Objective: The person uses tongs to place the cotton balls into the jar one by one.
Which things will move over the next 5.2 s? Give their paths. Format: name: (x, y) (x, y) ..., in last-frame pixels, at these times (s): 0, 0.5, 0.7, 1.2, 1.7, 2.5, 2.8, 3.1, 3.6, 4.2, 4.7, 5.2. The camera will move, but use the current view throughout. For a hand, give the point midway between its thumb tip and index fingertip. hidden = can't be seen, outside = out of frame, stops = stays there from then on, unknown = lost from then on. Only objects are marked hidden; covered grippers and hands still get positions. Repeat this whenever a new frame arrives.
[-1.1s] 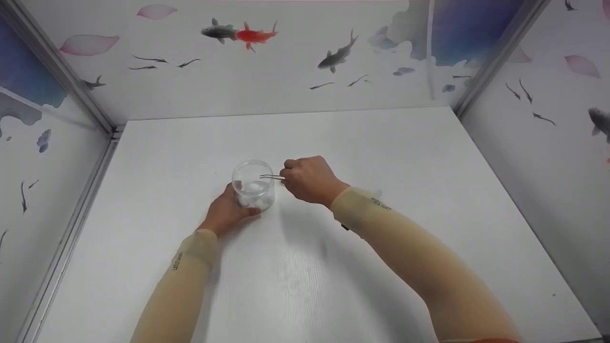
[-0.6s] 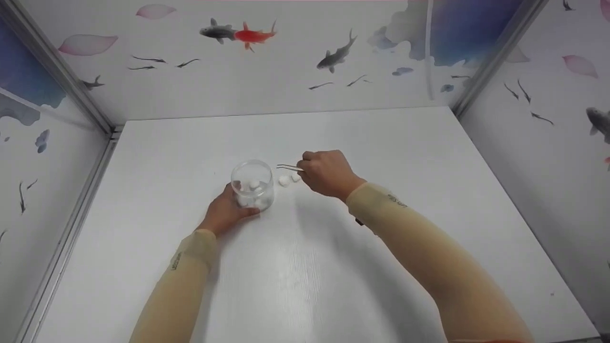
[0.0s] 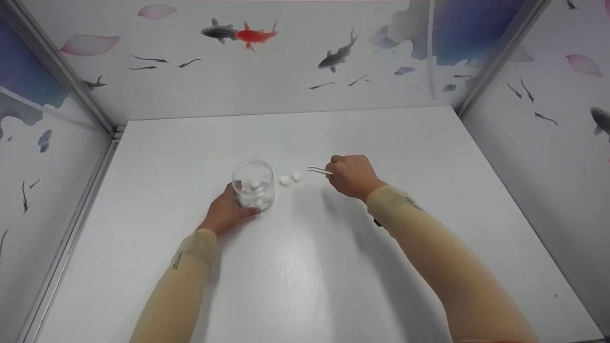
metal tweezers: (320, 171) (317, 173) (314, 173) (308, 174) (308, 177) (318, 174) (320, 175) (317, 174) (311, 171) (296, 163) (277, 171) (277, 172)
white cotton ball: (296, 176) (296, 176) (296, 176) (296, 176) (297, 176) (308, 176) (309, 175) (306, 174) (301, 170) (284, 162) (264, 170) hidden
right hand: (334, 176) (330, 178) (327, 178) (321, 180) (322, 181) (335, 179) (335, 179) (333, 179) (328, 175) (315, 168) (297, 174) (297, 176)

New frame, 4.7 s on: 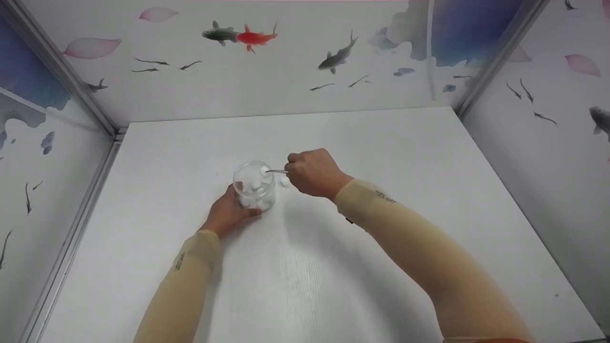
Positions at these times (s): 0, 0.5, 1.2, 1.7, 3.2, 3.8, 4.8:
metal tweezers: (277, 171) (278, 172) (306, 173) (303, 177) (306, 176) (305, 171) (280, 169)
white cotton ball: (284, 182) (284, 182) (284, 182) (284, 182) (294, 177) (294, 170) (266, 169)
right hand: (298, 175) (297, 176) (320, 177) (317, 181) (323, 180) (322, 176) (299, 174)

